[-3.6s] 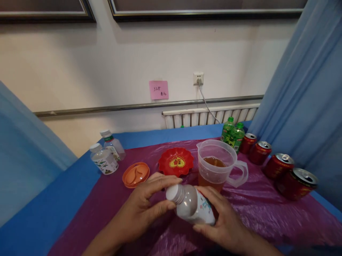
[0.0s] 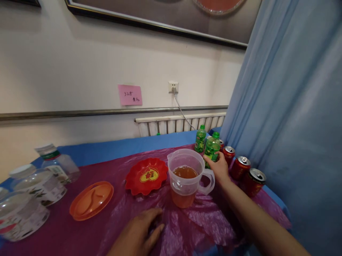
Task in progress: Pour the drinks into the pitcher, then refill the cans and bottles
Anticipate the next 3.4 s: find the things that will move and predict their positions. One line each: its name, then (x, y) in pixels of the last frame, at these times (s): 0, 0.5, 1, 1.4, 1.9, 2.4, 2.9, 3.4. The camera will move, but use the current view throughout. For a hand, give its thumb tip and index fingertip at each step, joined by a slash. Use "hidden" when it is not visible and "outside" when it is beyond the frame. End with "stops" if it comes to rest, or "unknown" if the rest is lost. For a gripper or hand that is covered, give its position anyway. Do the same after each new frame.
green plastic bottle: (212, 149) (221, 155) (215, 152) (211, 147) (191, 137) (194, 133) (199, 133) (207, 136)
left hand: (161, 227)/(166, 215) (168, 223)/(172, 212) (166, 224)/(172, 215) (165, 225)/(172, 215) (164, 227)/(171, 216) (163, 235)/(172, 219) outside/(170, 235) outside/(164, 238)
right hand: (204, 155)/(212, 153) (223, 164)/(225, 148) (228, 153)/(220, 140) (224, 145)/(212, 136) (199, 141)/(182, 146) (202, 136)/(189, 140) (206, 132)/(192, 134) (218, 132)/(203, 130)

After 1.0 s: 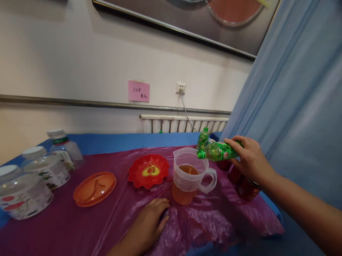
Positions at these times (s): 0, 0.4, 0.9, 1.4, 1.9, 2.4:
green plastic bottle: (219, 151) (216, 147) (201, 134) (204, 131) (208, 132) (214, 136)
left hand: (166, 217)/(172, 209) (165, 218)/(171, 209) (164, 220)/(171, 210) (163, 227)/(172, 213) outside/(169, 227) outside/(164, 229)
right hand: (231, 154)/(224, 142) (227, 146)/(218, 137) (208, 139)/(192, 142) (210, 135)/(198, 137) (213, 132)/(201, 132) (223, 134)/(210, 131)

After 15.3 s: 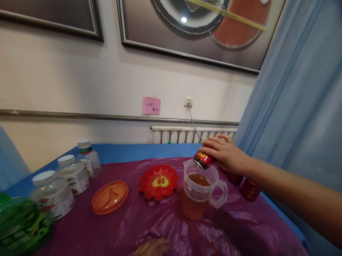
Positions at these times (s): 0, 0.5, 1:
right hand: (212, 156)/(199, 152) (216, 155)/(201, 153) (212, 157)/(204, 145)

